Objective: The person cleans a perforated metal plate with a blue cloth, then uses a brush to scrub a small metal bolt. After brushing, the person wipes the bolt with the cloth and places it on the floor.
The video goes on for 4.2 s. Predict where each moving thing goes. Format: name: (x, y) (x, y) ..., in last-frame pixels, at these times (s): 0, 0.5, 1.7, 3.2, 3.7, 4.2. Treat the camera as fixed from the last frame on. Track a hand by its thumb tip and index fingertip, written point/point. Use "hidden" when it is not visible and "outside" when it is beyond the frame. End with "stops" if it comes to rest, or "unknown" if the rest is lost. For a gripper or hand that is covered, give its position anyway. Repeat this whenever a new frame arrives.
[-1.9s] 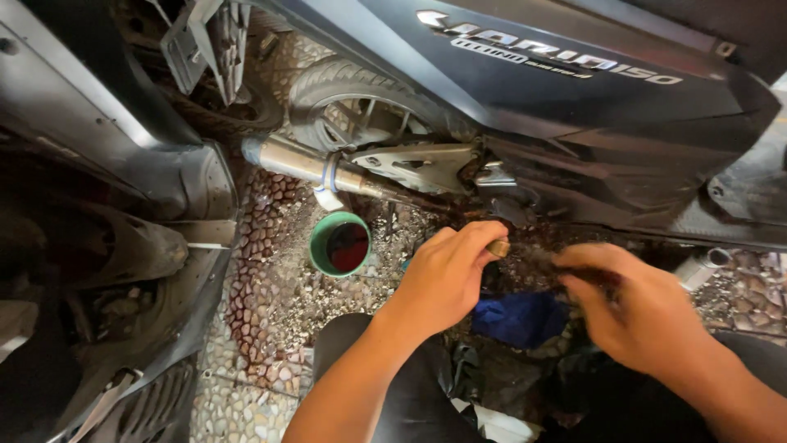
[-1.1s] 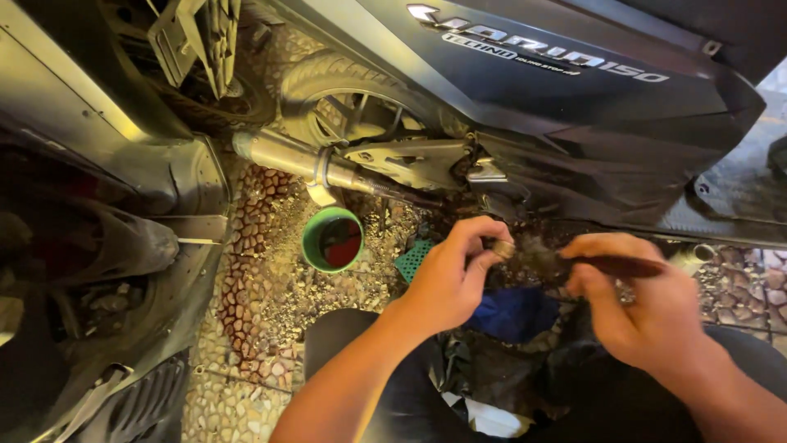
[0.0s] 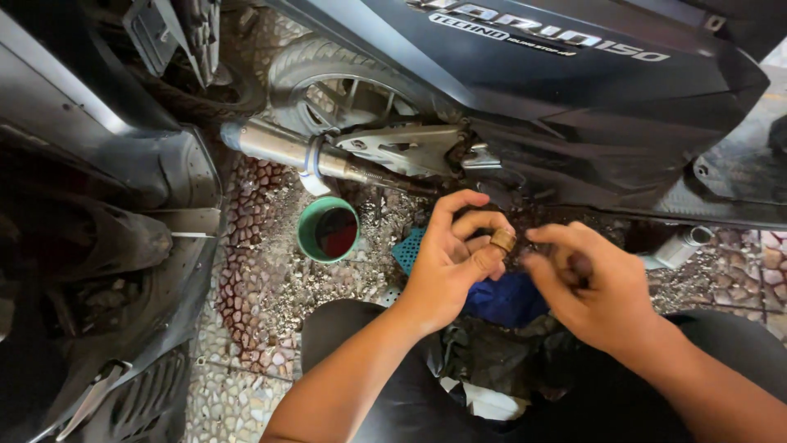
small brass-colored cylindrical bolt (bushing): (502, 241) (518, 256) (487, 246) (501, 245) (498, 238) (500, 245)
dark-handled cleaning brush: (559, 258) (565, 276) (591, 296) (627, 254) (582, 312) (616, 316)
left hand: (498, 250)/(481, 201) (513, 267)/(509, 216) (484, 256)/(473, 211) (493, 253)/(492, 212) (493, 242)/(484, 211) (496, 250)/(488, 216)
right hand: (531, 261)/(533, 236) (532, 275)/(531, 244) (562, 295)/(568, 282) (620, 236)/(595, 228) (560, 296)/(562, 301) (614, 295)/(602, 297)

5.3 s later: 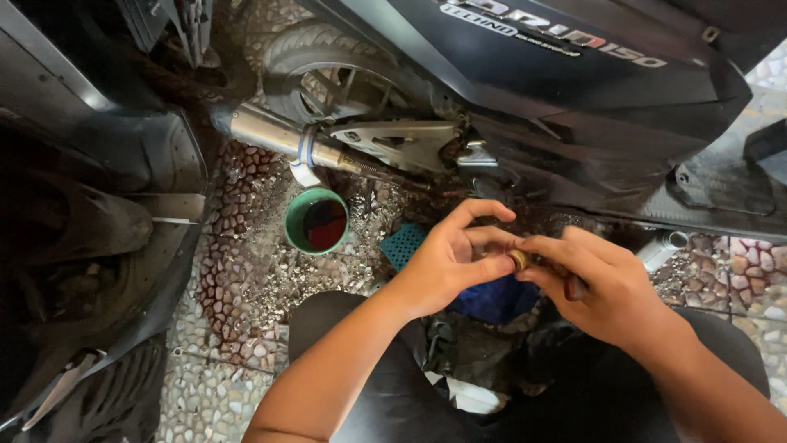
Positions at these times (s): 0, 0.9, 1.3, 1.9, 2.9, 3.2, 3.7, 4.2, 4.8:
small brass-colored cylindrical bolt (bushing): (518, 260) (492, 228) (498, 231) (493, 220) (492, 238) (494, 235) (495, 233) (489, 227) (489, 220)
dark-handled cleaning brush: (571, 281) (597, 273) (621, 259) (625, 215) (577, 267) (573, 261) (552, 278) (567, 257) (593, 240)
left hand: (505, 264)/(508, 218) (485, 236)/(475, 209) (487, 239)/(491, 217) (485, 231)/(497, 201) (490, 252)/(494, 227) (488, 248)/(492, 223) (491, 246)/(495, 222) (484, 238)/(488, 215) (483, 231)/(490, 208)
right hand: (527, 276)/(525, 241) (601, 265)/(590, 267) (652, 243)/(625, 246) (621, 220)/(643, 199) (564, 265)/(587, 251) (561, 261)/(574, 252) (546, 276)/(563, 278) (553, 258)/(559, 251) (575, 240)/(584, 227)

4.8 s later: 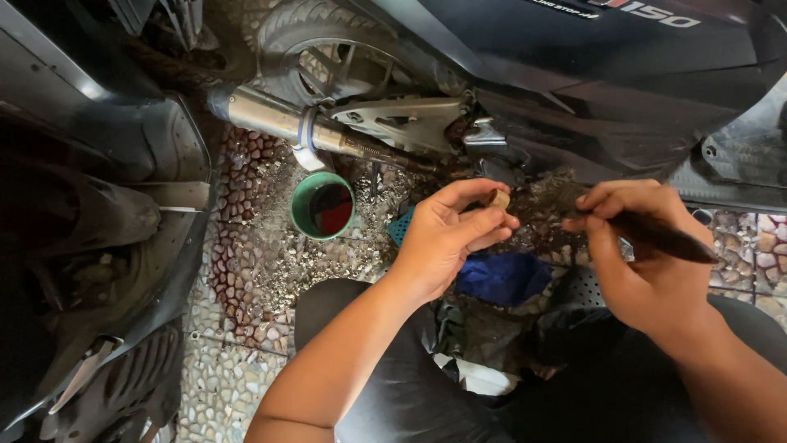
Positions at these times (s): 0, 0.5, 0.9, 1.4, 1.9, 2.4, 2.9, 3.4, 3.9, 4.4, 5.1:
small brass-colored cylindrical bolt (bushing): (499, 201) (506, 202) (505, 211) (503, 206) (510, 207) (466, 186) (456, 194) (457, 196) (452, 206) (456, 205) (500, 212)
dark-handled cleaning brush: (621, 223) (627, 249) (602, 250) (572, 254) (570, 199) (484, 239) (472, 241) (472, 241) (472, 241) (472, 241) hidden
blue cloth: (502, 278) (502, 278) (502, 278) (502, 278) (502, 278) (502, 278) (502, 278) (502, 278) (502, 278) (506, 303) (530, 243)
left hand: (493, 213)/(501, 188) (492, 213)/(497, 190) (497, 218)/(506, 197) (497, 212)/(504, 194) (500, 212)/(509, 192) (461, 193)/(465, 174) (451, 200)/(454, 181) (452, 201)/(457, 185) (451, 213)/(452, 198) (453, 211)/(455, 195) (491, 229)/(499, 192)
right hand: (593, 221)/(604, 207) (594, 239)/(614, 230) (573, 242)/(587, 234) (552, 250)/(561, 244) (549, 201)/(555, 187) (483, 242)/(492, 234) (493, 251)/(491, 251) (489, 263)/(492, 271) (523, 279)/(560, 257) (529, 264)/(532, 264) (594, 189)/(554, 177)

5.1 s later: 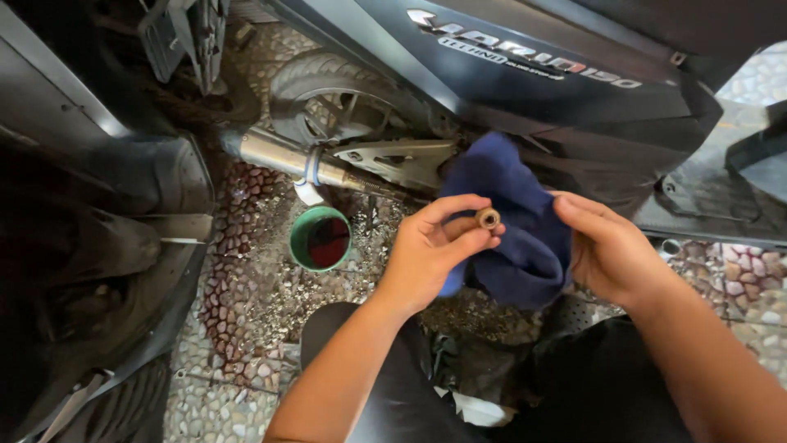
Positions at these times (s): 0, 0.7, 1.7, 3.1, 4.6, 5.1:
small brass-colored cylindrical bolt (bushing): (488, 219) (522, 239) (530, 228) (526, 230) hidden (502, 245)
blue cloth: (514, 224) (505, 197) (523, 205) (506, 203) (502, 206) (487, 211)
left hand: (481, 234)/(486, 203) (472, 219)/(464, 167) (460, 214)/(466, 202) (455, 209)/(473, 212) (493, 258)/(497, 229) (487, 244)/(492, 229)
right hand: (564, 202)/(531, 194) (537, 246)/(521, 222) (547, 232)/(530, 216) (542, 236)/(527, 216) (523, 240)/(520, 237) (511, 255)/(507, 246)

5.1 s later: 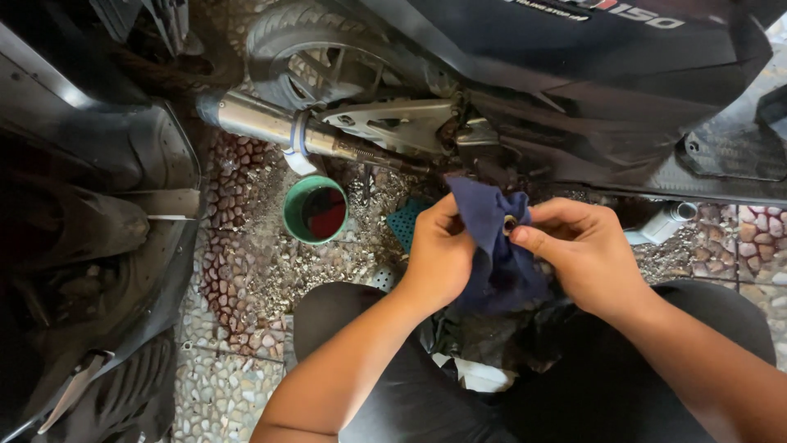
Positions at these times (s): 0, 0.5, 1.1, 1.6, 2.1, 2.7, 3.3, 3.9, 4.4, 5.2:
small brass-colored cylindrical bolt (bushing): (510, 224) (522, 225) (522, 223) (522, 222) (518, 220) (523, 210) hidden hidden (522, 214) (513, 202)
blue cloth: (498, 244) (522, 249) (507, 243) (511, 250) (508, 247) (515, 242) (498, 240) (510, 233) (517, 243) (509, 221)
left hand: (494, 223)/(500, 207) (502, 237)/(504, 229) (505, 229)/(504, 217) (505, 228)/(504, 220) (502, 226)/(508, 211) (505, 220)/(509, 200) (489, 216)/(491, 193) (502, 237)/(507, 213) (514, 237)/(513, 208) (509, 226)/(504, 198)
right hand: (520, 234)/(515, 224) (534, 230)/(533, 221) (526, 234)/(527, 209) (544, 213)/(533, 205) (541, 218)/(538, 213) (541, 203)/(523, 194) (524, 220)/(511, 211) (530, 222)/(529, 209) (539, 202)/(531, 196) (531, 216)/(541, 203)

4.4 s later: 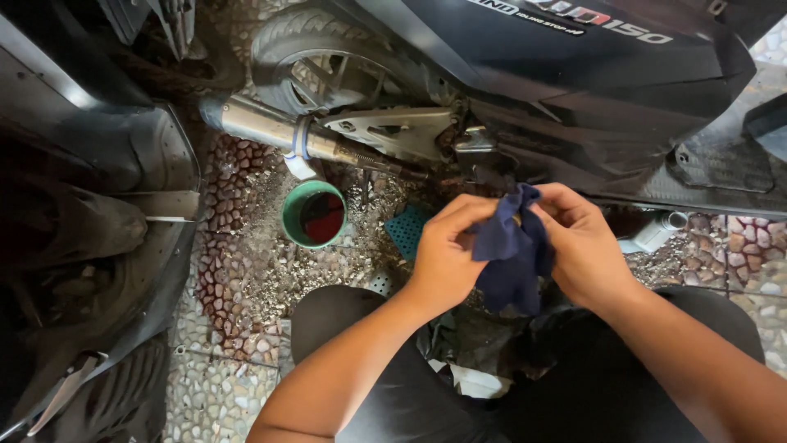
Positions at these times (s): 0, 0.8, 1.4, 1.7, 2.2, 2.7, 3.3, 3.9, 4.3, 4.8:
blue cloth: (512, 246) (504, 225) (500, 219) (517, 215) (514, 231) (513, 236) (508, 236) (509, 222) (507, 240) (509, 240)
left hand: (508, 240)/(508, 212) (503, 230)/(499, 203) (479, 234)/(491, 204) (488, 238)/(497, 209) (496, 228)/(504, 209) (492, 232)/(501, 214) (491, 231)/(504, 219) (504, 225)/(502, 201) (501, 230)/(501, 221) (490, 218)/(496, 205)
right hand: (533, 207)/(525, 201) (525, 220)/(534, 208) (520, 225)/(521, 197) (533, 210)/(524, 196) (534, 215)/(514, 206) (530, 217)/(509, 207) (527, 217)/(506, 208) (530, 214)/(520, 217) (527, 217)/(523, 221) (527, 224)/(518, 205)

